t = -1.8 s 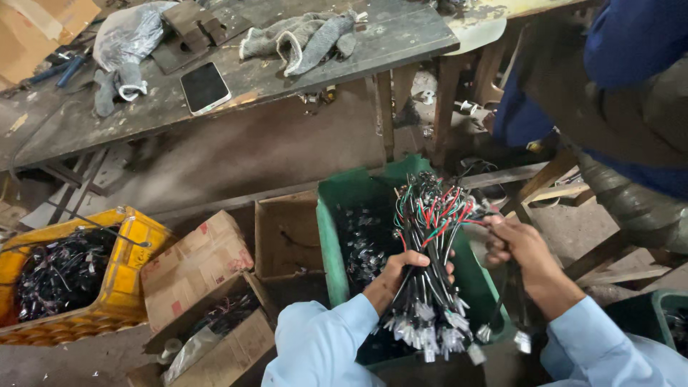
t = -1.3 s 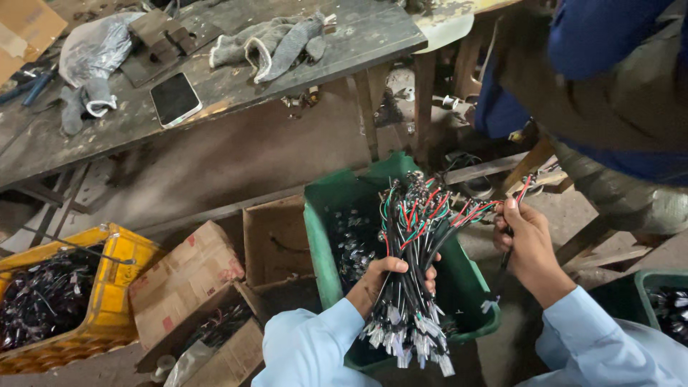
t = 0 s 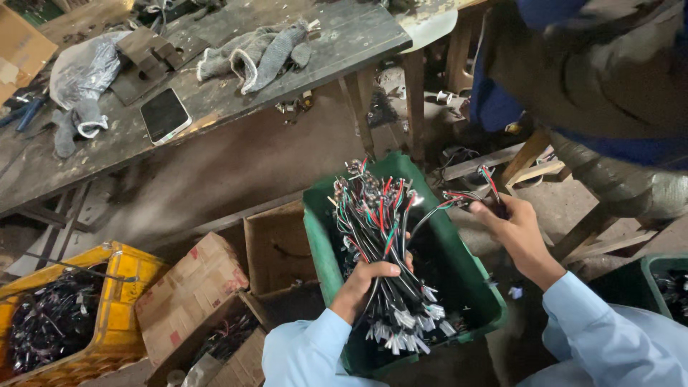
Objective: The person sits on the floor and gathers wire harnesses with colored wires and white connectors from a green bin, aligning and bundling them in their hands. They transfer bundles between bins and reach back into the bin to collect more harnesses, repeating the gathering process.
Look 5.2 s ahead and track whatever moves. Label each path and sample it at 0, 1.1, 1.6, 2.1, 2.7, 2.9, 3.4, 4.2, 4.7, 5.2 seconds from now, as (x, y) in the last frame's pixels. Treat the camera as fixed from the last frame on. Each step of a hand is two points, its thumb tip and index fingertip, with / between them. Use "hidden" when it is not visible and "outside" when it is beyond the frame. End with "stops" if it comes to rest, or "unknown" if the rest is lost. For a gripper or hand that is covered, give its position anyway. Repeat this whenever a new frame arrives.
large bundle of wire harnesses: (387, 263) (376, 266) (381, 266) (404, 268) (380, 260) (385, 263) (403, 268) (400, 262) (401, 267) (379, 257)
small bundle of wire harnesses: (499, 215) (490, 215) (478, 225) (449, 240) (494, 206) (488, 214) (449, 256) (447, 254) (443, 254) (545, 181)
left hand: (392, 272)/(405, 236) (378, 271)/(397, 233) (389, 278)/(404, 237) (403, 275)/(426, 246) (379, 266)/(396, 239) (386, 271)/(402, 242) (408, 281)/(417, 258) (414, 256)/(413, 247) (424, 268)/(418, 249) (387, 242)/(381, 239)
right hand: (476, 207)/(482, 218) (492, 195)/(465, 204) (471, 207)/(463, 220) (453, 219)/(441, 231) (485, 200)/(478, 210) (482, 207)/(464, 213) (427, 245)/(426, 250) (420, 251)/(434, 263) (424, 240)/(428, 255) (521, 170)/(525, 193)

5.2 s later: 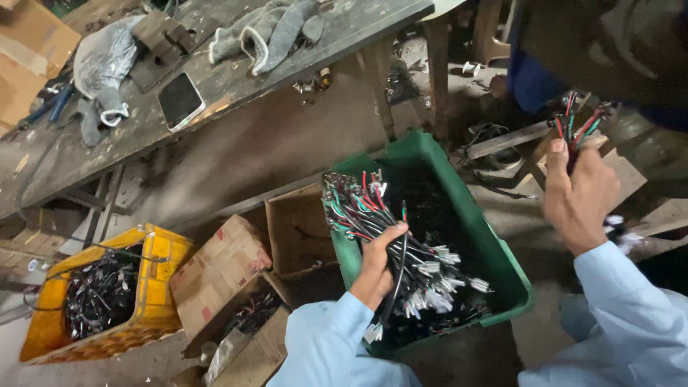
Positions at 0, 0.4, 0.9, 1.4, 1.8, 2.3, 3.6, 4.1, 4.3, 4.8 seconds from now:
large bundle of wire harnesses: (396, 242) (401, 245) (403, 241) (403, 248) (406, 244) (402, 248) (404, 262) (417, 256) stops
small bundle of wire harnesses: (581, 161) (480, 243) (448, 249) (477, 237) (475, 233) (470, 237) (510, 206) (508, 205) (528, 194) (472, 238)
left hand: (404, 227)/(398, 224) (414, 230)/(405, 226) (426, 238)/(418, 229) (406, 234)/(417, 233) (423, 252)/(422, 234) (412, 246)/(422, 238) (411, 261)/(422, 253) (424, 251)/(443, 234) (421, 253)/(433, 241) (423, 257)/(437, 240)
right hand: (553, 149)/(557, 174) (468, 207)/(463, 215) (423, 255)/(435, 254) (451, 215)/(447, 229) (444, 238)/(451, 236) (455, 212)/(453, 225) (524, 159)/(514, 182) (521, 157)/(516, 176) (490, 186)/(495, 184) (439, 230)/(442, 240)

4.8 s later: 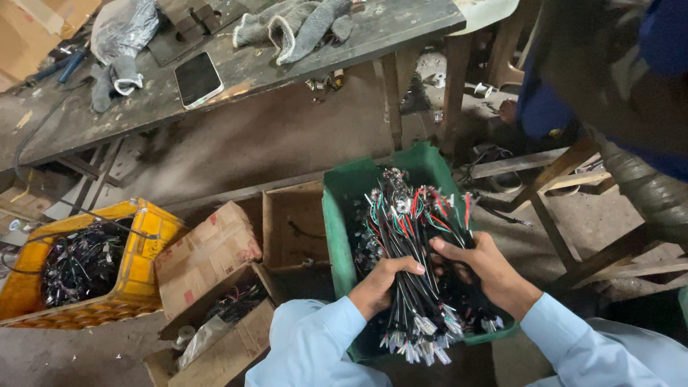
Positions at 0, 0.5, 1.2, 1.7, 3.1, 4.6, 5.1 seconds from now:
large bundle of wire harnesses: (409, 263) (406, 269) (394, 261) (398, 265) (419, 288) (433, 297) (415, 281)
small bundle of wire harnesses: (468, 256) (462, 255) (470, 256) (475, 250) (496, 238) (526, 237) (509, 238)
left hand: (418, 269)/(433, 254) (416, 271)/(432, 257) (401, 261)/(410, 242) (409, 269)/(419, 251) (431, 302)/(446, 283) (444, 290)/(454, 282) (425, 275)/(440, 263)
right hand: (437, 244)/(437, 254) (432, 258)/(434, 253) (474, 229)/(461, 251) (455, 249)/(458, 259) (470, 226)/(472, 228) (489, 239)/(491, 231) (473, 245)/(474, 237)

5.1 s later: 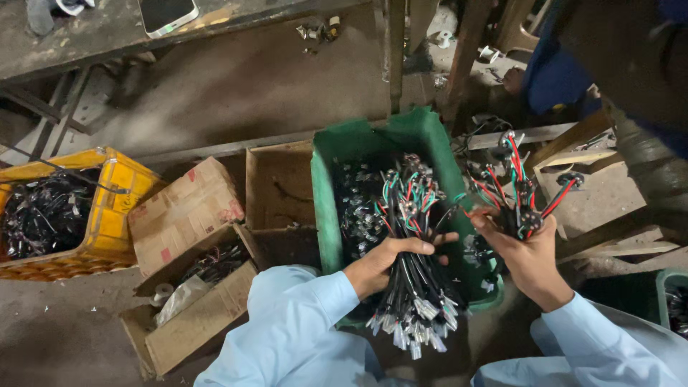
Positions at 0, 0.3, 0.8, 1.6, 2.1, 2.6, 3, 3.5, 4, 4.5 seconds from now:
large bundle of wire harnesses: (412, 255) (412, 240) (414, 238) (405, 224) (417, 238) (426, 244) (420, 242) (426, 256) (421, 255) (411, 240)
small bundle of wire harnesses: (518, 215) (523, 212) (511, 210) (498, 228) (491, 231) (473, 238) (486, 239) (493, 233) (515, 215) (559, 208)
left hand: (423, 249)/(439, 237) (433, 251)/(435, 226) (435, 253)/(438, 232) (428, 237)/(421, 222) (440, 249)/(437, 236) (454, 258)/(460, 232) (439, 242)/(441, 235) (440, 257)/(452, 243) (443, 251)/(441, 241) (424, 222)/(420, 226)
right hand: (478, 220)/(480, 212) (484, 219)/(482, 210) (468, 222)/(476, 201) (476, 215)/(491, 227) (474, 218)/(476, 226) (454, 218)/(460, 230) (460, 228)/(454, 224) (458, 227)/(460, 222) (479, 217)/(483, 216) (566, 149)/(574, 165)

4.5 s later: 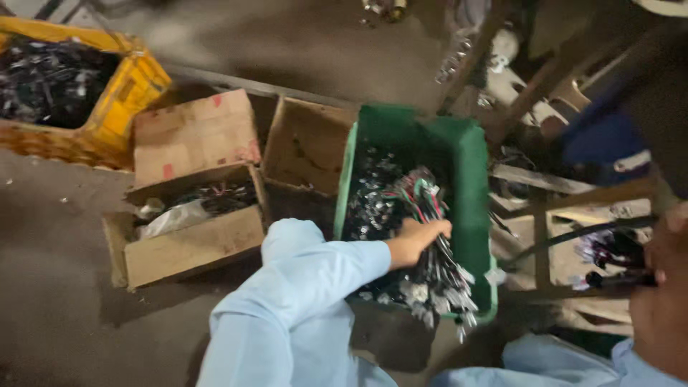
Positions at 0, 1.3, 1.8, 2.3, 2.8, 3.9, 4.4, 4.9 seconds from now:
large bundle of wire harnesses: (432, 242) (445, 227) (448, 230) (436, 223) (397, 207) (339, 201) (355, 190) (361, 183)
small bundle of wire harnesses: (623, 258) (522, 244) (503, 261) (503, 268) (485, 305) (407, 377) (474, 350) (567, 312)
left hand: (451, 230)/(445, 232) (469, 229)/(470, 219) (469, 230)/(470, 221) (459, 233)/(456, 219) (414, 187)/(409, 189) (351, 178)/(350, 183) (365, 172)/(362, 179) (368, 165)/(368, 166)
right hand: (653, 211)/(656, 226) (508, 239)/(493, 240) (480, 259)/(475, 255) (483, 256)/(482, 264) (452, 300)/(458, 288) (402, 369)/(404, 366) unknown

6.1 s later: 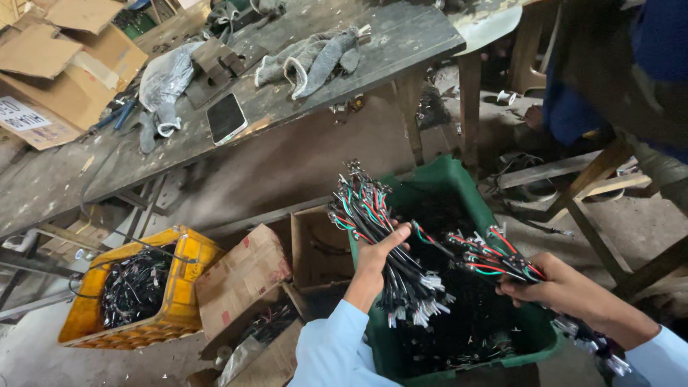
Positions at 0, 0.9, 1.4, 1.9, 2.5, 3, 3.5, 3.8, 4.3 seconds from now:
large bundle of wire harnesses: (387, 245) (380, 242) (383, 254) (416, 268) (413, 256) (423, 263) (479, 297) (467, 260) (445, 266)
small bundle of wire harnesses: (532, 282) (518, 296) (548, 278) (509, 295) (498, 288) (506, 282) (543, 244) (532, 238) (568, 232)
left hand: (404, 232)/(395, 223) (407, 243)/(396, 235) (396, 249)/(394, 234) (435, 263)/(431, 252) (430, 244)/(424, 238) (447, 254)/(445, 247) (505, 326)/(498, 293) (505, 301)/(503, 261) (462, 264)/(472, 258)
right hand: (507, 290)/(506, 288) (492, 300)/(492, 297) (514, 275)/(515, 280) (478, 281)/(473, 289) (465, 289)/(472, 286) (481, 263)/(495, 268) (526, 216)/(538, 223) (508, 219)/(517, 232) (595, 189)/(577, 209)

